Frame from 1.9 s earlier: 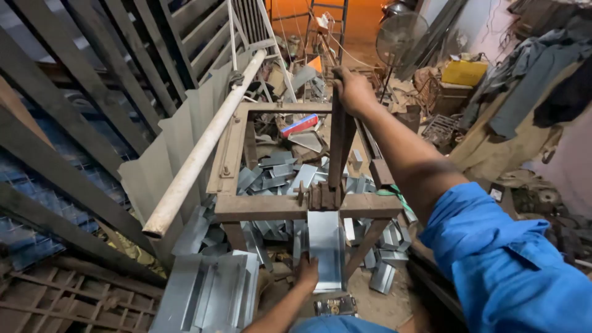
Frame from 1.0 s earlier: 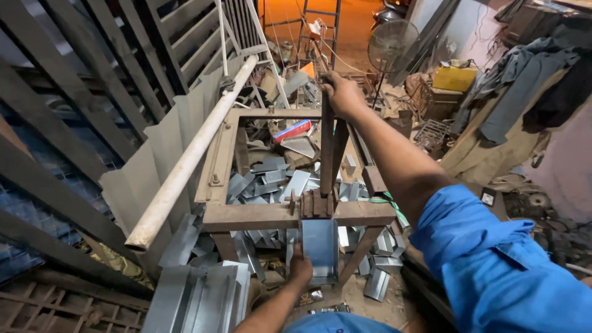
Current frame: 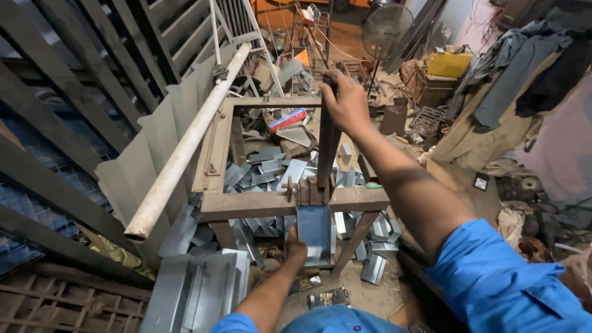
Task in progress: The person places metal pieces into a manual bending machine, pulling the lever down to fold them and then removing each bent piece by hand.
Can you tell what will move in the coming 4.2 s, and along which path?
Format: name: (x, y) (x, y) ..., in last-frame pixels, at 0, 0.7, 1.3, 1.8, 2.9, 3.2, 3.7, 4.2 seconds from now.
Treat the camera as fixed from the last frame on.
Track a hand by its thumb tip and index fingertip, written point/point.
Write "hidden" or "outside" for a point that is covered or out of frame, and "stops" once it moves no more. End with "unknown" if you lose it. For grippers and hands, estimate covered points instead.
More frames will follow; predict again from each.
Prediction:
rusty metal lever handle: (327, 134) (333, 144) (331, 154) (338, 190) (338, 216) (342, 192) (334, 177) (335, 160)
galvanized sheet metal channel: (314, 232) (320, 258) (320, 258) (320, 258) (320, 258) (321, 245) (322, 238) (326, 233)
left hand: (299, 237)/(301, 222) (301, 157)/(302, 157) (340, 90)/(347, 95) (344, 146)/(354, 147) (355, 217)/(358, 225) (357, 166)/(357, 186) (349, 123)/(355, 140) (343, 97)/(350, 112)
right hand: (321, 84)/(326, 72) (328, 92)/(337, 84) (351, 98)/(335, 97) (356, 151)/(344, 146) (327, 280)/(335, 249) (317, 275)/(310, 244) (319, 253)/(311, 241) (320, 246)/(311, 240)

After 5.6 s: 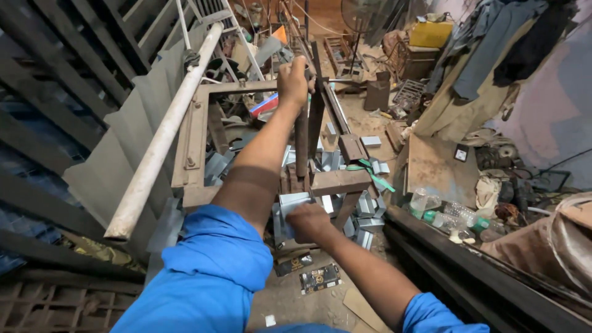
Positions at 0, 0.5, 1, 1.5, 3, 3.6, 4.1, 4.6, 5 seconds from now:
rusty metal lever handle: (302, 130) (302, 125) (302, 123) (305, 120) (316, 180) (312, 220) stops
galvanized sheet metal channel: (294, 209) (291, 207) (298, 206) (299, 203) (352, 261) (407, 259) (369, 242) hidden hidden
left hand: (301, 57)/(312, 75) (300, 54)/(311, 71) (300, 47)/(309, 62) (304, 47)/(310, 64) (324, 160)/(329, 173) (331, 244)/(330, 244) (333, 248)/(332, 250) (336, 254)/(335, 254) (334, 250)/(333, 249)
right hand: (299, 230)/(296, 227) (301, 228)/(296, 219) (296, 227)/(292, 219) (300, 226)/(291, 217) (340, 278)/(350, 267) (361, 291)/(355, 280) (359, 276)/(355, 266) (376, 304)/(379, 291) (388, 292)/(395, 276)

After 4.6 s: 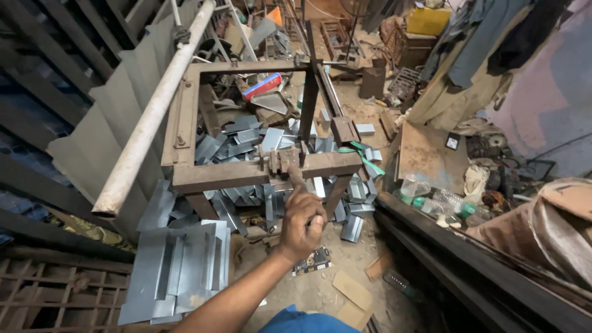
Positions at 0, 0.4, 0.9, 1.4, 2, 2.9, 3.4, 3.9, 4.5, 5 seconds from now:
galvanized sheet metal channel: (151, 275) (151, 275) (151, 275) (151, 275) (151, 275) (144, 263) (147, 256) (140, 247) (230, 237) (268, 245)
left hand: (321, 219)/(321, 220) (319, 215)/(318, 215) (319, 218)/(318, 219) (318, 216)/(318, 207) (207, 268)/(189, 254) (170, 282)/(137, 275) (166, 284)/(128, 276) (162, 282)/(122, 276) (229, 259)/(222, 242) (261, 253)/(276, 255)
right hand: (359, 273)/(363, 261) (371, 262)/(378, 248) (361, 235)/(367, 223) (329, 232)/(328, 203) (296, 217)/(303, 221) (296, 215)/(300, 220) (298, 216)/(303, 222) (298, 216)/(304, 222) (286, 225)/(305, 198) (289, 245)/(282, 246)

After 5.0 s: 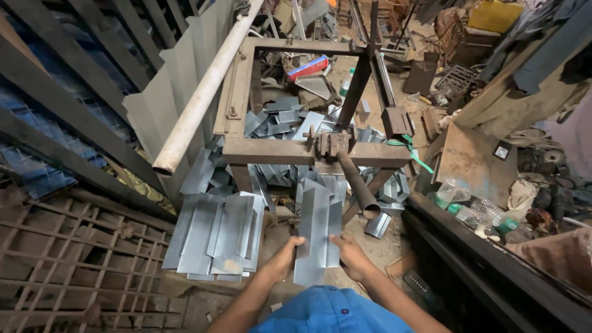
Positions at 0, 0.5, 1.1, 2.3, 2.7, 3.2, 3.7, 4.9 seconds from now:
rusty metal lever handle: (355, 181) (355, 181) (360, 172) (358, 68) (356, 69) (357, 71) stops
galvanized sheet metal channel: (316, 231) (317, 225) (318, 217) (336, 202) (337, 201) (337, 190) (339, 185) (337, 181)
left hand: (302, 238)/(315, 243) (302, 212)/(303, 216) (308, 222)/(304, 220) (318, 210)/(314, 203) (318, 207)/(314, 198) (318, 191)/(315, 187) (319, 187)/(317, 176) (316, 187)/(316, 175)
right hand: (331, 235)/(323, 235) (331, 221)/(327, 219) (367, 196)/(364, 168) (356, 40)/outside (354, 41)/outside (355, 43)/outside (361, 45)/outside (358, 48)/outside

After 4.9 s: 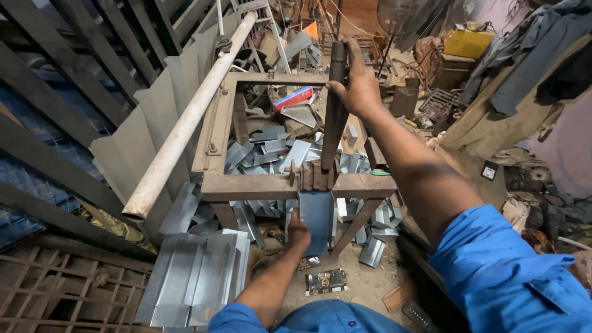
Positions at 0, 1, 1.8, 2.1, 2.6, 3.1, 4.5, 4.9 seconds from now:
rusty metal lever handle: (333, 109) (335, 117) (335, 121) (340, 125) (340, 131) (350, 187) (347, 193) (345, 202)
galvanized sheet metal channel: (315, 221) (315, 227) (316, 225) (324, 262) stops
left hand: (300, 220)/(299, 207) (300, 219)/(300, 207) (303, 220)/(302, 209) (307, 200)/(301, 190) (349, 61)/(361, 68) (359, 171)/(368, 166) (372, 174)/(370, 172) (369, 186)/(369, 179)
right hand: (328, 86)/(351, 36) (334, 96)/(356, 48) (337, 60)/(350, 55) (350, 61)/(344, 61) (361, 70)/(349, 66) (363, 173)/(350, 170) (360, 174)/(348, 172) (360, 187)/(347, 189)

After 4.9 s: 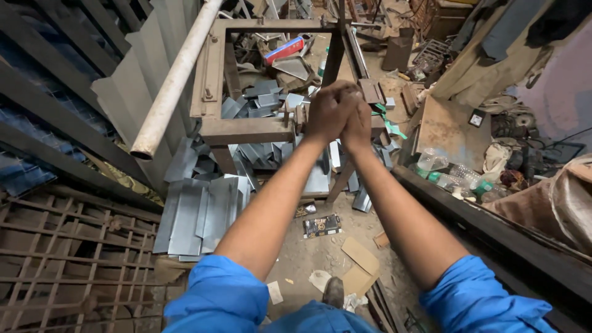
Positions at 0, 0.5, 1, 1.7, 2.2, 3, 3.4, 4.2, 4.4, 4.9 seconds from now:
rusty metal lever handle: (336, 113) (336, 110) (334, 110) (334, 110) (334, 111) (336, 109) (337, 109) (329, 106) (329, 103) (331, 88)
galvanized sheet metal channel: (318, 178) (318, 178) (318, 178) (318, 178) (318, 178) (318, 178) (318, 178) (313, 162) (313, 160) (314, 155)
left hand: (357, 92)/(358, 88) (356, 93)/(358, 89) (356, 94)/(358, 91) (356, 94)/(357, 91) (356, 97)/(358, 93) (356, 96)/(358, 92) (354, 91)/(357, 88) (303, 145)/(296, 155) (300, 142)/(298, 153) (300, 137)/(300, 147)
right hand: (349, 99)/(338, 103) (349, 100)/(341, 105) (349, 100)/(340, 107) (348, 101)/(338, 101) (347, 104)/(339, 111) (350, 101)/(341, 108) (345, 105)/(339, 108) (342, 94)/(335, 103) (340, 82)/(335, 96) (341, 58)/(335, 76)

